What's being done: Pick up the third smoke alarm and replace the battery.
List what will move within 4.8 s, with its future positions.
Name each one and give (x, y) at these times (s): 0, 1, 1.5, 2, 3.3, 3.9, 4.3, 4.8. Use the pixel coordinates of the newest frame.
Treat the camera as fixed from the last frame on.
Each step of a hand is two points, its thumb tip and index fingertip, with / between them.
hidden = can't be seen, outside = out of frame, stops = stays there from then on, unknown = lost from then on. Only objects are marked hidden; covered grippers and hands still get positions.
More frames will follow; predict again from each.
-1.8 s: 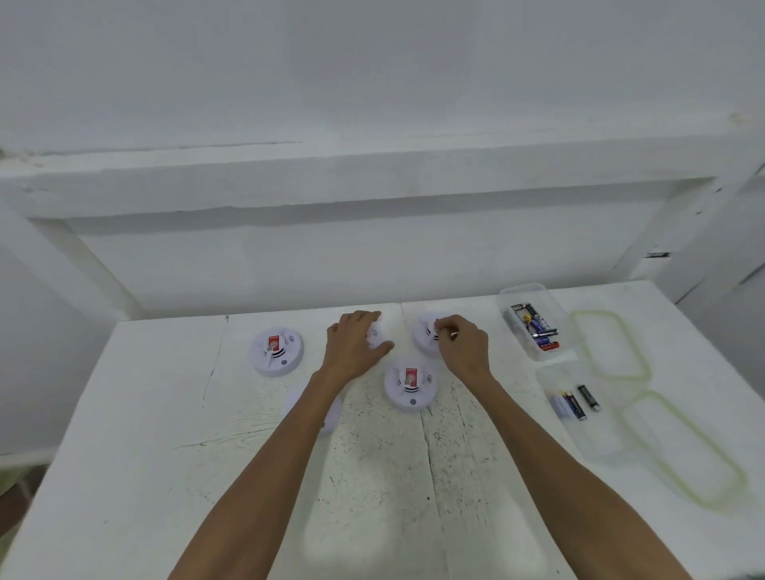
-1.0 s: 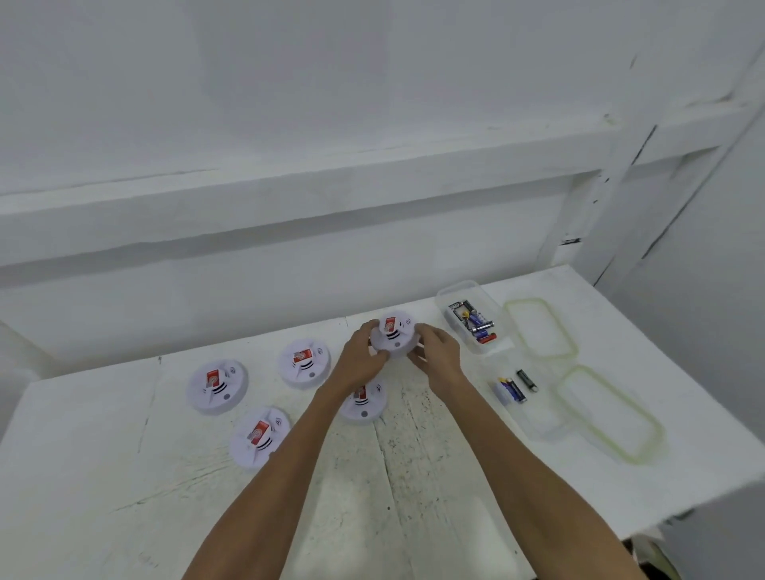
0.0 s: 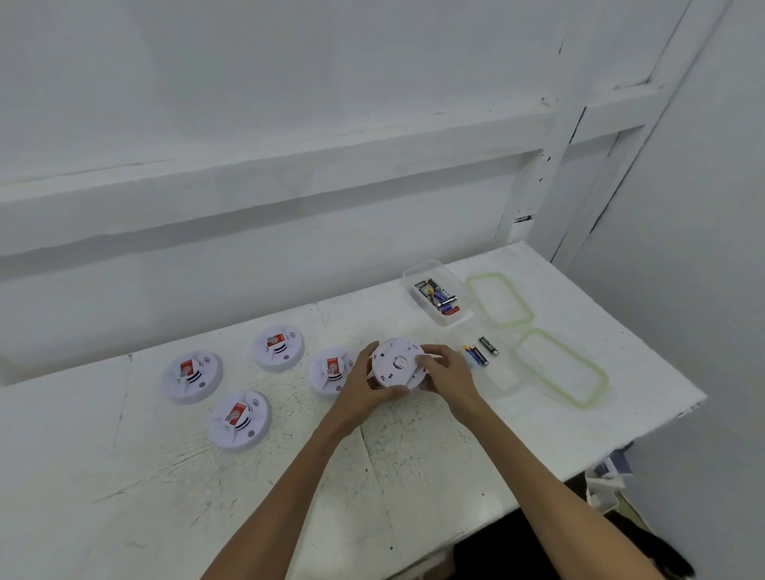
white round smoke alarm: (397, 365) (400, 381) stops
white mounting plate: (398, 362) (402, 377) (404, 379) (402, 377) (401, 379) (403, 376) (427, 363) (437, 365)
left hand: (408, 389)/(386, 348) (423, 408)/(385, 360) (420, 408)/(391, 361) (417, 409)/(402, 359) (412, 409)/(395, 364) (421, 399)/(393, 360) (416, 409)/(398, 364) (410, 412)/(382, 357)
right hand: (420, 357)/(420, 351) (397, 390)/(415, 362) (397, 393)/(413, 367) (396, 395)/(415, 369) (399, 396)/(409, 364) (397, 399)/(410, 365) (416, 379)/(441, 353) (433, 376)/(442, 366)

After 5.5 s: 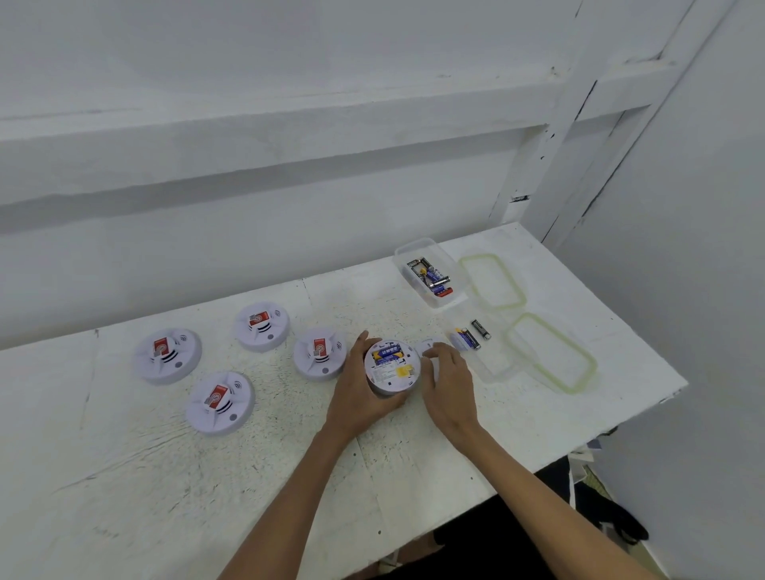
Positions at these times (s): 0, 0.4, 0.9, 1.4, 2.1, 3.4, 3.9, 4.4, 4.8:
blue and yellow battery: (385, 350) (388, 353) (387, 354) (390, 356) (414, 336) (476, 333) stops
left hand: (410, 386)/(381, 334) (412, 379)/(383, 346) (416, 394)/(378, 345) (417, 399)/(379, 343) (415, 399)/(382, 344) (416, 391)/(378, 346) (414, 401)/(373, 339) stops
right hand: (426, 361)/(427, 355) (412, 349)/(415, 357) (400, 344)/(412, 353) (402, 349)/(413, 360) (423, 336)/(426, 334) (396, 346)/(397, 339) (380, 350)/(394, 351) (377, 351)/(386, 349) (386, 357)/(387, 350)

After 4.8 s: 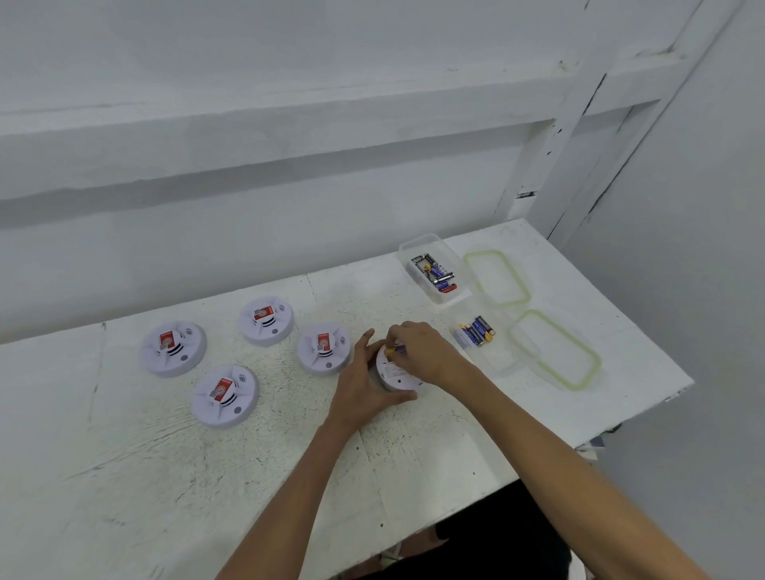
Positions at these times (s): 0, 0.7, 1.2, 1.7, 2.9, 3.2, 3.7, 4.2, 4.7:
blue and yellow battery: (396, 352) (482, 323) hidden hidden hidden hidden hidden hidden hidden
black and silver battery: (485, 325) (487, 319) (488, 315) (450, 277) (426, 262) (404, 311) (395, 346) stops
left hand: (419, 395)/(377, 332) (420, 396)/(382, 335) (419, 395)/(385, 334) (415, 384)/(382, 334) (414, 380)/(387, 333) (420, 370)/(391, 335) (417, 378)/(387, 333) stops
right hand: (390, 352)/(391, 345) (486, 324)/(488, 323) (491, 313)/(483, 314) (459, 275)/(456, 271) (427, 269)/(424, 258) (401, 318)/(400, 304) (408, 336)/(412, 340) (411, 327)/(411, 328) (430, 269)/(425, 261)

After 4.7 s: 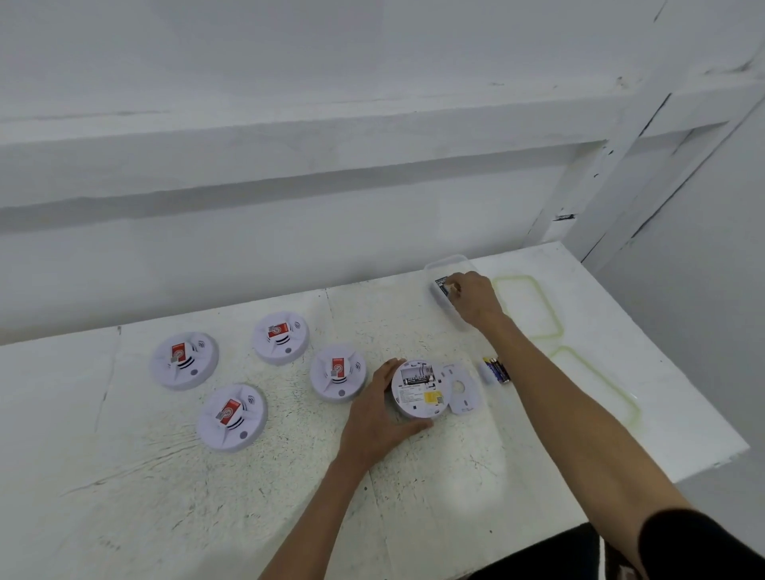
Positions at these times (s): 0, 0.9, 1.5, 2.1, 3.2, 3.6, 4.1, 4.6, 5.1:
white mounting plate: (460, 389) (460, 389) (460, 389) hidden (453, 384) (457, 392) (444, 385) (418, 391) (419, 389)
black and silver battery: (452, 288) (461, 283) (419, 353) (418, 367) (411, 372) (409, 371) (409, 374) hidden hidden
right hand: (455, 294)/(450, 284) (457, 290)/(454, 282) (418, 361)/(406, 347) (396, 370)/(413, 357) (445, 400)/(458, 380) (444, 399)/(465, 380) (433, 396)/(463, 364) (406, 399)/(432, 371) (406, 396)/(433, 368)

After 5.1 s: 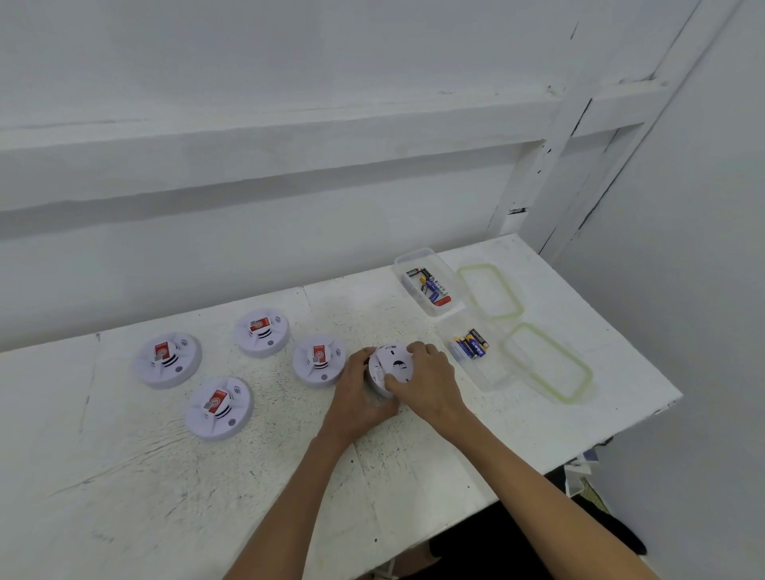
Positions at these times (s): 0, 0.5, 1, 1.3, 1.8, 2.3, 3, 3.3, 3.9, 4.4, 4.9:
white round smoke alarm: (391, 371) (392, 370) (394, 371) (396, 371) (396, 373) (396, 373) (395, 373) (395, 373) (393, 372) (401, 377) (408, 358)
left hand: (402, 398)/(380, 354) (406, 398)/(375, 354) (401, 393)/(379, 360) (404, 396)/(380, 359) (408, 401)/(377, 359) (412, 401)/(379, 361) (416, 400)/(388, 350) (411, 400)/(379, 352) (412, 402)/(379, 354) (421, 398)/(401, 344) (387, 376)/(383, 352)
right hand: (384, 372)/(408, 347) (387, 375)/(404, 342) (385, 388)/(414, 360) (393, 389)/(418, 362) (394, 387)/(412, 361) (382, 378)/(407, 358) (385, 382)/(404, 360) (384, 377)/(410, 365) (378, 371)/(409, 360) (433, 399)/(419, 362) (424, 365)/(425, 363)

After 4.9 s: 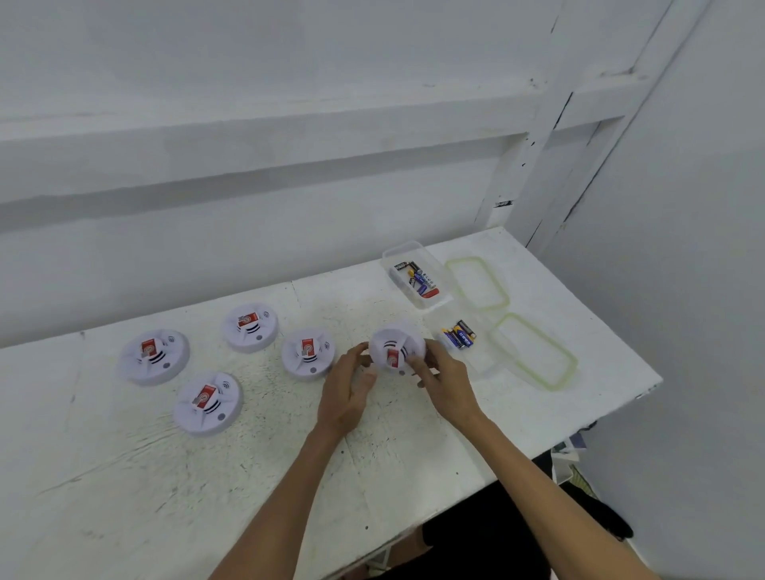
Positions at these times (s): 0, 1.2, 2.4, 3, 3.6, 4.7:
left hand: (374, 367)/(370, 344) (388, 365)/(367, 330) (367, 353)/(366, 332) stops
right hand: (411, 355)/(412, 353) (405, 344)/(397, 352) stops

